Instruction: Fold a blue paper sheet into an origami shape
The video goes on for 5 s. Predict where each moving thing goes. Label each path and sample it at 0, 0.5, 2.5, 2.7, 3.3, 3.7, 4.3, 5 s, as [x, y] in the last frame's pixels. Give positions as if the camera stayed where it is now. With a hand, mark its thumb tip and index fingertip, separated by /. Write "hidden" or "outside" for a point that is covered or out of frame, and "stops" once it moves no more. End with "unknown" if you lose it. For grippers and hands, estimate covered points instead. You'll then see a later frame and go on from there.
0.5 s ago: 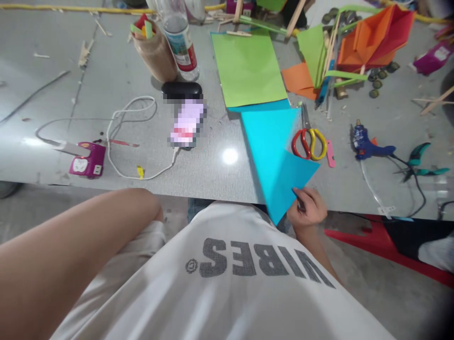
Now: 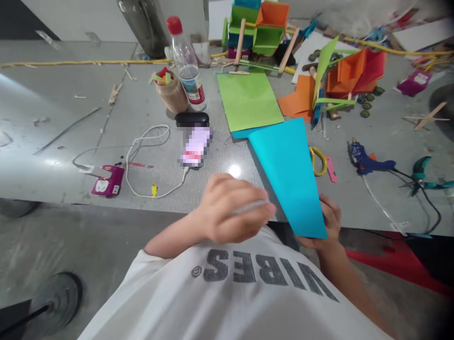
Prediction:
blue paper sheet: [292, 175] [309, 198] [266, 184] [273, 176] [263, 178] stops
black ear-hook earbud: hidden hidden [201, 212] [232, 198] [232, 190] [232, 189] [175, 109] [181, 117]
left hand: [264, 221]/[269, 212] [260, 237]/[266, 204] [217, 216]/[206, 201] [232, 210]/[231, 199] [234, 200]/[231, 194] [237, 199]/[229, 194] [181, 116]/[174, 119] [184, 128]/[182, 124]
right hand: [295, 227]/[303, 225] [261, 223]/[257, 225] [258, 210]/[271, 215] [252, 213]/[256, 212] [243, 183]/[237, 181] [203, 118]/[199, 118] [201, 123]/[196, 117] [198, 114]/[199, 119]

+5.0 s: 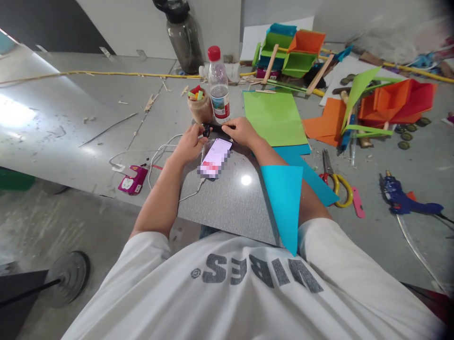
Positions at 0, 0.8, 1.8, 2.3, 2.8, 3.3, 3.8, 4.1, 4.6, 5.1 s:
black earbud charging case: [216, 130] [219, 125] [208, 123] [217, 128] stops
black ear-hook earbud: [205, 129] [196, 120] [183, 114] [209, 127] [209, 129] [201, 127] hidden hidden hidden hidden
black ear-hook earbud: hidden hidden hidden hidden hidden hidden hidden hidden [235, 118] [225, 131]
left hand: [206, 140]/[205, 136] [198, 119]/[199, 124] [179, 110]/[192, 116] [213, 137]/[212, 123] [213, 139]/[209, 131] [207, 135]/[202, 128] [204, 133]/[200, 126] [205, 137]/[205, 133] stops
right hand: [221, 128]/[221, 132] [206, 125]/[215, 117] [207, 126]/[208, 126] [212, 117]/[221, 134] [210, 117]/[220, 133] [224, 124]/[223, 122] [225, 116]/[221, 114] [224, 117]/[220, 115] [230, 115]/[227, 114] [228, 130]/[225, 129]

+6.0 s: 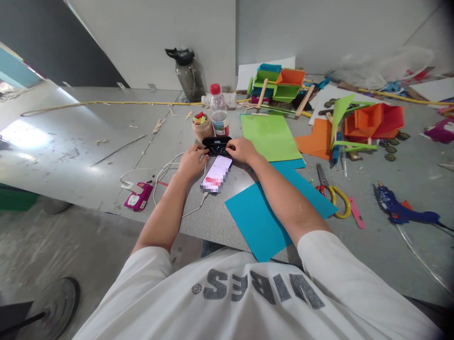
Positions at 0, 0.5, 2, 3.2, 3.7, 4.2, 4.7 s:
small thin wooden stick: hidden hidden hidden [214, 148] [220, 149] [195, 154] hidden

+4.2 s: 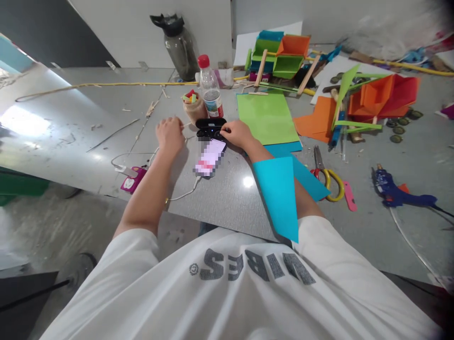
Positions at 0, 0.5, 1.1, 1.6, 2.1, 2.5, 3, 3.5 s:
tan jar of colored paper strips: [194, 108] [194, 106] [183, 104] [179, 115] [186, 118] [182, 119] stops
left hand: [184, 128]/[184, 130] [199, 119]/[184, 99] [195, 108]/[178, 97] [187, 113]/[182, 118] [196, 122]/[178, 114] [192, 121]/[176, 115] [191, 121]/[176, 107] [197, 137]/[202, 129]
right hand: [222, 132]/[219, 132] [221, 133]/[220, 134] [220, 136]/[221, 133] [218, 137]/[218, 131] [218, 136]/[217, 130] [220, 134]/[219, 134] [220, 135]/[218, 120] [221, 135]/[218, 120]

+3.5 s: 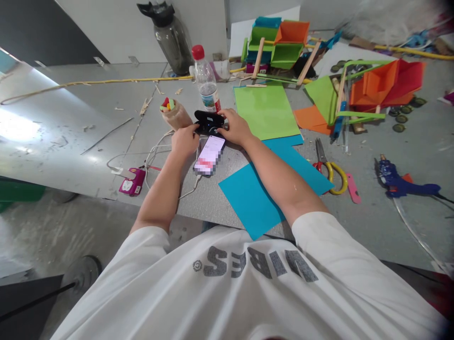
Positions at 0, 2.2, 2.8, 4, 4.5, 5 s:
blue paper sheet: [272, 188] [272, 188] [288, 198] [277, 187] [271, 184] [273, 177]
right hand: [219, 132]/[215, 116] [357, 130]/[365, 138] [291, 193]/[291, 186] [271, 187]/[270, 172] [253, 189]/[254, 167] [253, 173]/[262, 155]

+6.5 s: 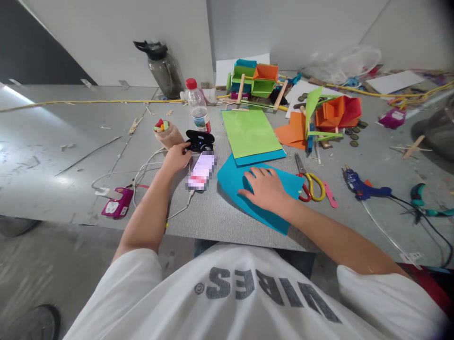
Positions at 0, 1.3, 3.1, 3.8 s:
blue paper sheet: [260, 192] [264, 191] [256, 164] hidden
right hand: [239, 188]/[246, 177] [239, 199]/[242, 182] [216, 89]/[230, 102] [196, 147]/[195, 147]

